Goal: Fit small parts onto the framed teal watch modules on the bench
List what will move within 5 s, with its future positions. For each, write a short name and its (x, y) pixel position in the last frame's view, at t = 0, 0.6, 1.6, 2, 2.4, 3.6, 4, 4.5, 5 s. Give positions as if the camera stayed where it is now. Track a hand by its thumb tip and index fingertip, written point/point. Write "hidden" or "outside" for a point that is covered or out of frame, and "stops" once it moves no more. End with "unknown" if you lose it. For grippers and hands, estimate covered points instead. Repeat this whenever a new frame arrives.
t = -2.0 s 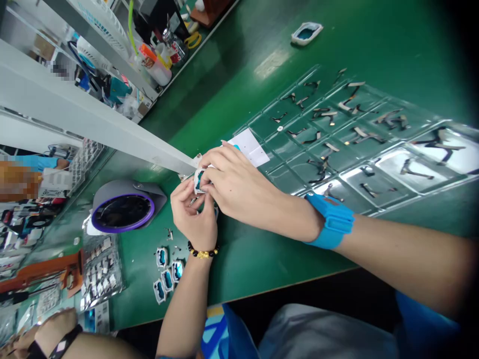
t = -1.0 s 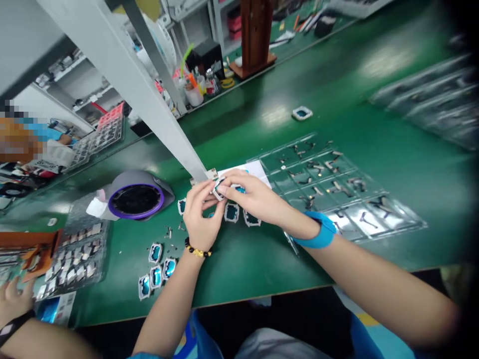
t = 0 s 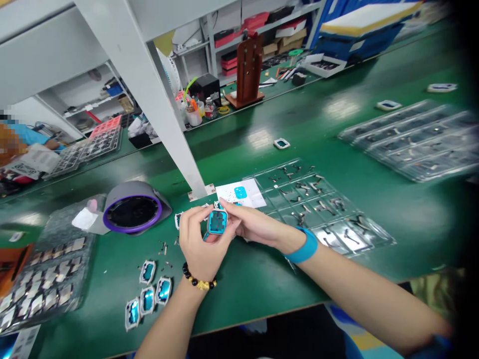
teal watch module: (217, 221) (218, 220) (223, 201) (223, 201) (224, 202) (218, 225) stops
left hand: (232, 219)/(213, 208) (230, 217)/(213, 207) (221, 215)/(215, 202) (222, 216)/(214, 204) (221, 217)/(215, 204) (230, 220)/(217, 212) stops
right hand: (219, 199)/(219, 226) (220, 197)/(220, 228) (221, 210)/(219, 212) (223, 207)/(220, 212) (224, 207)/(221, 212) (221, 217)/(214, 225) stops

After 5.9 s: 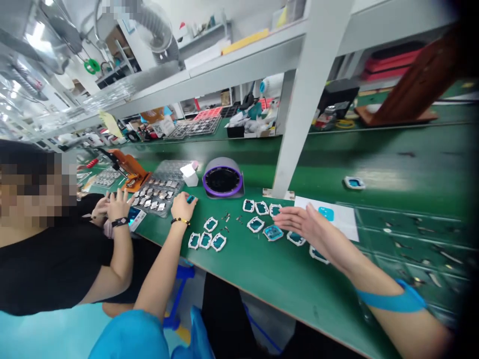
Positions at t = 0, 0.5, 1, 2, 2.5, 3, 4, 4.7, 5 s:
white-framed teal watch module: (354, 182) (354, 182) (354, 182) (322, 278) (290, 272) stops
small black flex cable: hidden hidden hidden hidden hidden hidden hidden (428, 302) (331, 309)
left hand: (196, 199)/(191, 198) (253, 238)/(254, 240) (333, 249)/(329, 252) (320, 290)/(328, 274) (285, 279)/(292, 263) (282, 279)/(291, 260) (281, 273)/(286, 260) (278, 270)/(282, 257) (289, 293)/(292, 280)
right hand: (305, 200)/(278, 212) (324, 192)/(297, 201) (349, 184)/(359, 178) (358, 295)/(346, 261) (427, 307)/(418, 303) (417, 307)/(405, 294) (425, 307)/(411, 297) (449, 316)/(431, 297) (336, 314)/(350, 310)

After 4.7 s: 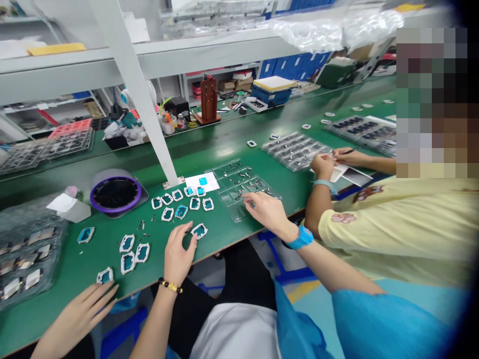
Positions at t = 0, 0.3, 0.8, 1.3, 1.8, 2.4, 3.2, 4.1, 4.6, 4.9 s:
small black flex cable: (243, 200) (219, 232) (194, 231) (195, 230) (209, 245) (207, 251) (217, 241) (242, 205) stops
left hand: (192, 235)/(191, 225) (196, 242)/(197, 233) (191, 229)/(189, 237) (192, 233)/(195, 232) (209, 250)/(209, 248) (202, 256)/(207, 256) (204, 238)/(209, 238) (213, 181)/(211, 184) (203, 182)/(201, 186) (196, 175)/(194, 178)
right hand: (248, 201)/(243, 198) (220, 232)/(225, 225) (199, 240)/(195, 232) (195, 230)/(197, 231) (210, 246)/(212, 246) (209, 250)/(211, 251) (218, 240)/(219, 240) (243, 207)/(246, 205) (246, 204)/(250, 203) (243, 201)/(244, 203)

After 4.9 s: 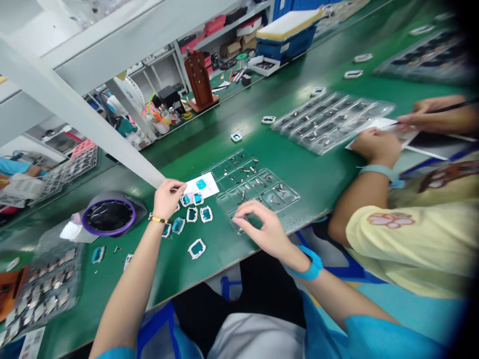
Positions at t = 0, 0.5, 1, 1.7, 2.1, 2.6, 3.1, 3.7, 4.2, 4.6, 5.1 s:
white-framed teal watch module: (197, 248) (197, 249) (165, 203) (173, 206) stops
small black flex cable: (234, 218) (194, 219) (169, 199) (170, 209) (170, 210) hidden hidden hidden hidden hidden hidden
left hand: (183, 186)/(185, 188) (202, 257)/(200, 244) (171, 206)/(165, 195) (177, 213)/(171, 201) stops
right hand: (234, 218)/(236, 220) (192, 223)/(198, 223) (167, 200)/(171, 201) (173, 209)/(172, 211) (174, 211)/(173, 213) (174, 207)/(173, 211) stops

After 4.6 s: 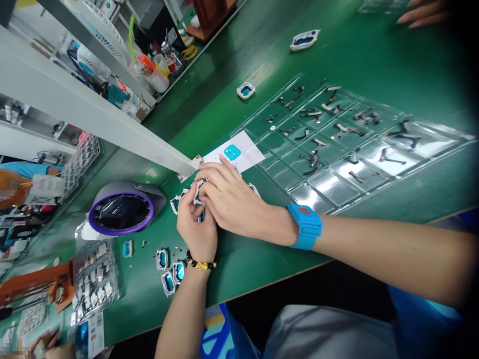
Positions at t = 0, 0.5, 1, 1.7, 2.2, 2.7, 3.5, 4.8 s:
white-framed teal watch module: (201, 191) (199, 191) (201, 191) (201, 191) (201, 191) (201, 192) (201, 192) (190, 201)
left hand: (211, 199)/(196, 186) (205, 199)/(194, 186) (209, 199)/(195, 185) (210, 198)/(195, 184) (209, 199)/(195, 185) (208, 198)/(195, 185) (209, 199)/(195, 186) (203, 209)/(183, 197)
right hand: (206, 195)/(199, 197) (203, 195)/(199, 198) (207, 195)/(202, 198) (206, 194)/(201, 195) (206, 194)/(203, 197) (207, 194)/(203, 198) (207, 195)/(203, 202) (193, 201)/(195, 203)

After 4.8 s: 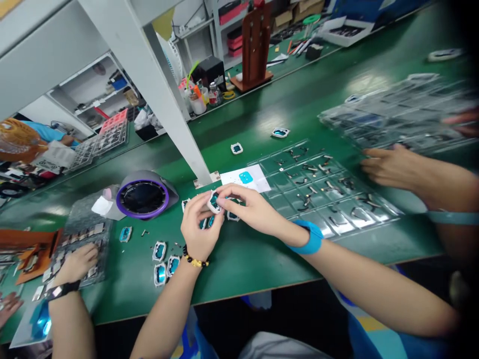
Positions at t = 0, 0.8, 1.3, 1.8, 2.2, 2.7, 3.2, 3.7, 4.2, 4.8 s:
left hand: (222, 211)/(211, 196) (226, 210)/(212, 201) (223, 204)/(223, 204) (221, 204)/(222, 205) (220, 205)/(222, 206) (220, 206)/(222, 206) (224, 207)/(221, 199) (225, 207)/(214, 195) stops
right hand: (219, 201)/(218, 204) (224, 202)/(223, 208) (223, 196)/(223, 200) (224, 198)/(223, 201) (223, 199)/(224, 203) (224, 199)/(224, 203) (226, 196)/(227, 200) (224, 201)/(223, 208) stops

